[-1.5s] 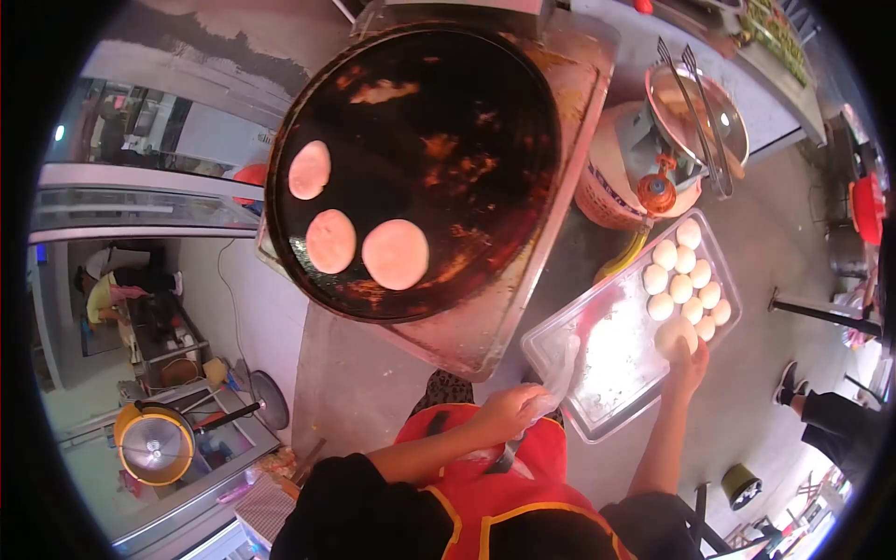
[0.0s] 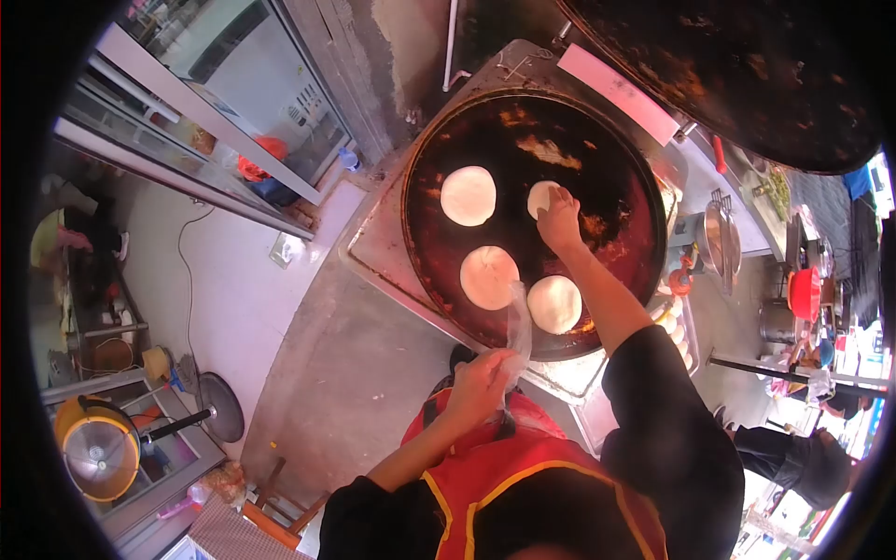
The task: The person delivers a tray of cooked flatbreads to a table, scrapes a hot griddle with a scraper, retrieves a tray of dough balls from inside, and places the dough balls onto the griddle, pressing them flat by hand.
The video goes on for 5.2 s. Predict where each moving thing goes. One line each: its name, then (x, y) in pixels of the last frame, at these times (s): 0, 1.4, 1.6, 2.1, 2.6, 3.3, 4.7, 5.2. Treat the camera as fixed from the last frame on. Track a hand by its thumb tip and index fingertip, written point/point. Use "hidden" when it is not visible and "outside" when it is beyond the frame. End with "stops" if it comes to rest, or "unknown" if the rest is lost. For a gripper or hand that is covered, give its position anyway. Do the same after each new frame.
round white dough piece: (547, 200) (498, 132) (498, 132) (500, 130) (499, 133) (502, 140) stops
clear plastic bag: (517, 329) (505, 129) (501, 123) (505, 126) (505, 129) (499, 129) (644, 411) (591, 423)
left hand: (508, 369)/(510, 354) (495, 130)/(492, 137) (495, 128)/(490, 132) (461, 128)/(460, 123) (412, 147)/(414, 145) (406, 157)/(410, 153) (644, 403)/(645, 400) (593, 414)/(587, 415)
right hand: (541, 212)/(550, 188) (491, 147)/(504, 130) (505, 122)/(514, 120) (481, 135)/(494, 114) (465, 144)/(486, 119) (477, 141)/(496, 127) (675, 391)/(671, 387) (655, 353)/(657, 356)

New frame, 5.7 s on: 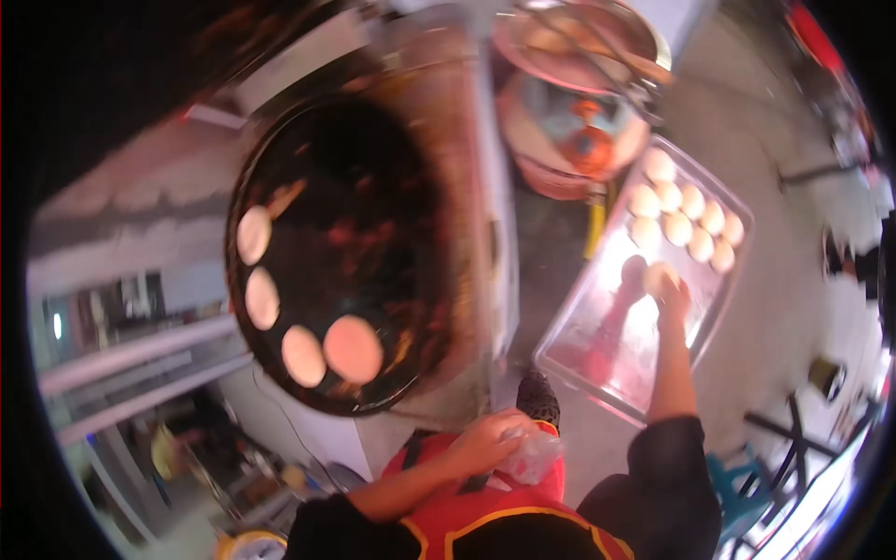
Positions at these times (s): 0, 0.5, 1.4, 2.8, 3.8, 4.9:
round white dough piece: (659, 279) (309, 323) (278, 256) (249, 211) (247, 198) (260, 193)
clear plastic bag: (529, 454) (357, 486) (248, 425) (245, 203) (246, 193) (256, 188)
left hand: (521, 447)/(529, 439) (348, 472)/(357, 464) (244, 411)/(246, 404) (242, 204)/(243, 200) (200, 282)/(200, 269) (216, 331)/(218, 321)
right hand: (666, 276)/(671, 272) (335, 335)/(324, 286) (298, 268)/(278, 242) (225, 245)/(218, 223) (245, 219)/(245, 184) (257, 218)/(252, 185)

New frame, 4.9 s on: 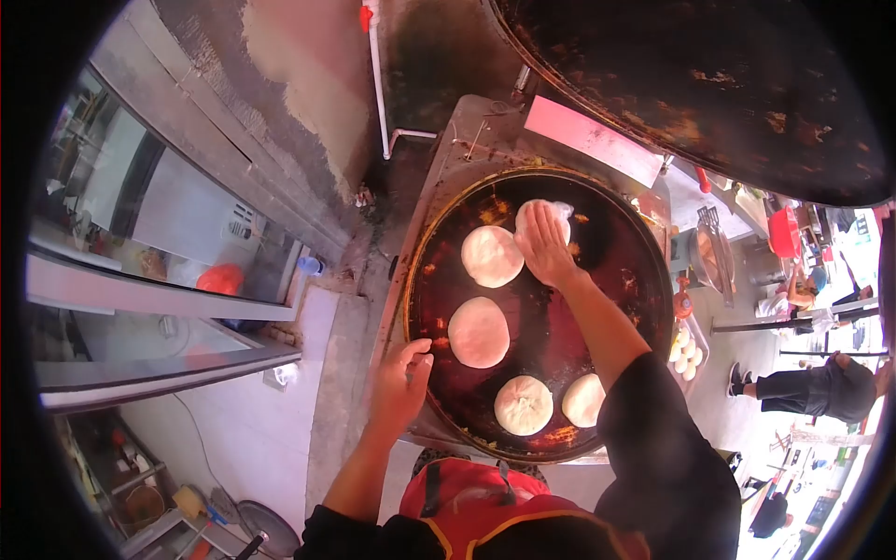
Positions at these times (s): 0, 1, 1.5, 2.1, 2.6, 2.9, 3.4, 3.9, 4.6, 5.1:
round white dough piece: (479, 332) (479, 332) (479, 332) (460, 304) (453, 296) stops
round white dough piece: (524, 405) (524, 405) (524, 405) (524, 405) (524, 405) (511, 396) (467, 366) stops
round white dough piece: (585, 400) (585, 400) (585, 400) (585, 400) (585, 400) (585, 400) (585, 400) (563, 410) (508, 414) (508, 414)
round white dough piece: (491, 255) (491, 255) (476, 231) stops
clear plastic bag: (550, 220) (453, 363) (395, 407) (394, 416) (401, 429) (414, 434) (421, 445) (440, 435) (519, 441) (665, 456)
left hand: (427, 358)/(426, 343) (430, 367)/(428, 355) (377, 406)/(377, 404) (374, 419)/(375, 413) (384, 431)/(382, 425) (396, 437)/(392, 429) (400, 448)/(398, 441) (420, 438)/(419, 429) (503, 443)/(501, 436) (659, 457)/(654, 455)
right hand: (517, 243)/(531, 208) (501, 319)/(495, 299) (453, 271)/(467, 231) (431, 349)/(437, 305) (521, 409)/(506, 382) (518, 434)/(501, 413) (488, 415)/(489, 383) (544, 445)/(555, 422) (568, 461)/(568, 435) (677, 416)/(674, 412)

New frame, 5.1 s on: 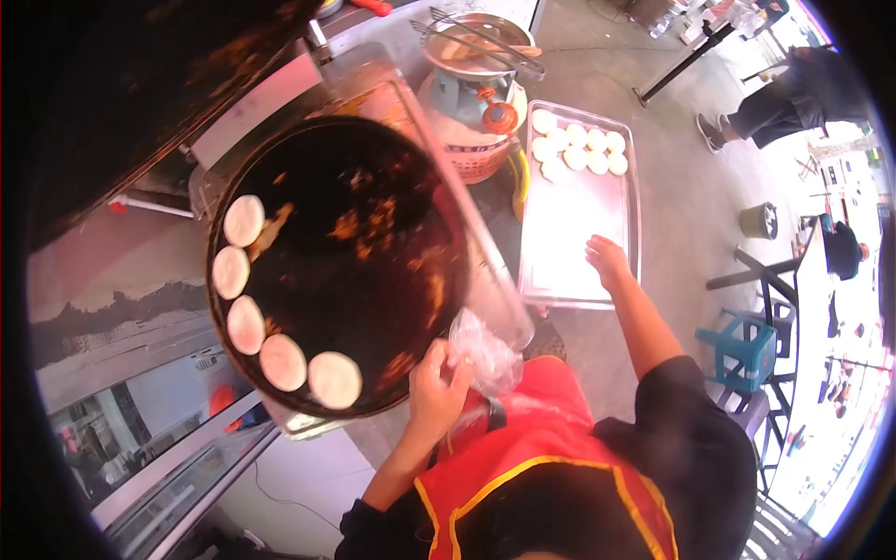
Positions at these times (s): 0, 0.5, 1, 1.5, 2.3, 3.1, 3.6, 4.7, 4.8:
round white dough piece: (552, 168) (554, 168) (548, 171) (527, 207) (382, 254) (371, 319) stops
clear plastic bag: (483, 351) (573, 292) (576, 284) (553, 334) (446, 436) (392, 318) (370, 313) stops
left hand: (466, 360)/(457, 361) (565, 294)/(559, 296) (569, 288)/(560, 290) (542, 347)/(530, 345) (436, 445)/(431, 445) (384, 331)/(392, 329) (378, 330)/(379, 325) (369, 417)/(364, 406) (369, 417)/(365, 407)
right hand: (590, 239)/(590, 234) (556, 165)/(560, 164) (547, 183)/(553, 168) (530, 210)/(523, 189) (383, 250)/(375, 233) (394, 314)/(386, 292) (374, 336)/(351, 308) (377, 342)/(355, 302) (374, 350)/(351, 310)

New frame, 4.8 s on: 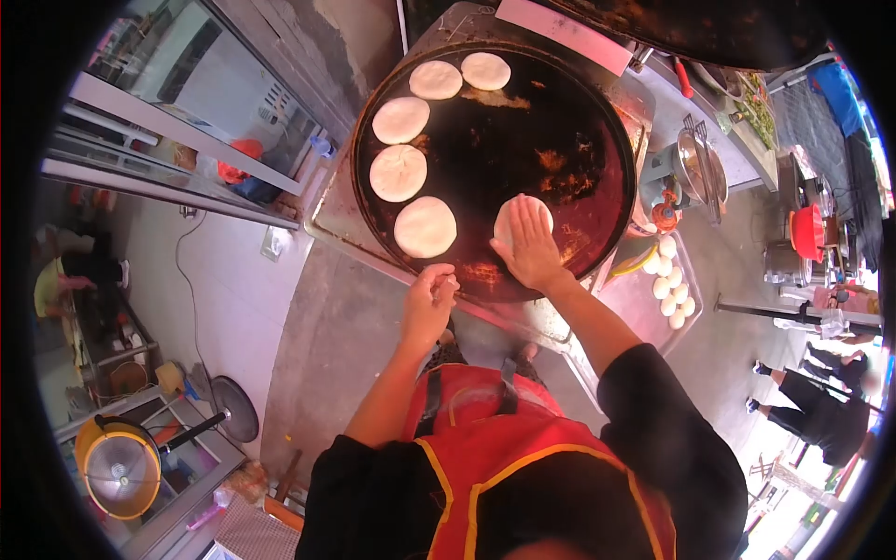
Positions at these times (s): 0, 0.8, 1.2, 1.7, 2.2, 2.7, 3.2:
round white dough piece: (522, 224) (524, 227) (525, 228) (525, 228) (524, 228) (491, 248) (491, 248)
clear plastic bag: (524, 221) (525, 226) (528, 228) (550, 218) (417, 302) (486, 316) (624, 373)
left hand: (452, 279)/(451, 269) (456, 285)/(457, 274) (473, 286)/(472, 276) (474, 283)/(471, 269) (404, 306)/(404, 301) (472, 316)/(473, 314) (615, 368)/(617, 362)
right hand: (496, 244)/(517, 204) (517, 256)/(524, 226) (532, 244)/(532, 236) (568, 213)/(564, 217) (520, 263)/(529, 234) (603, 293)/(613, 275) (667, 338)/(668, 338)

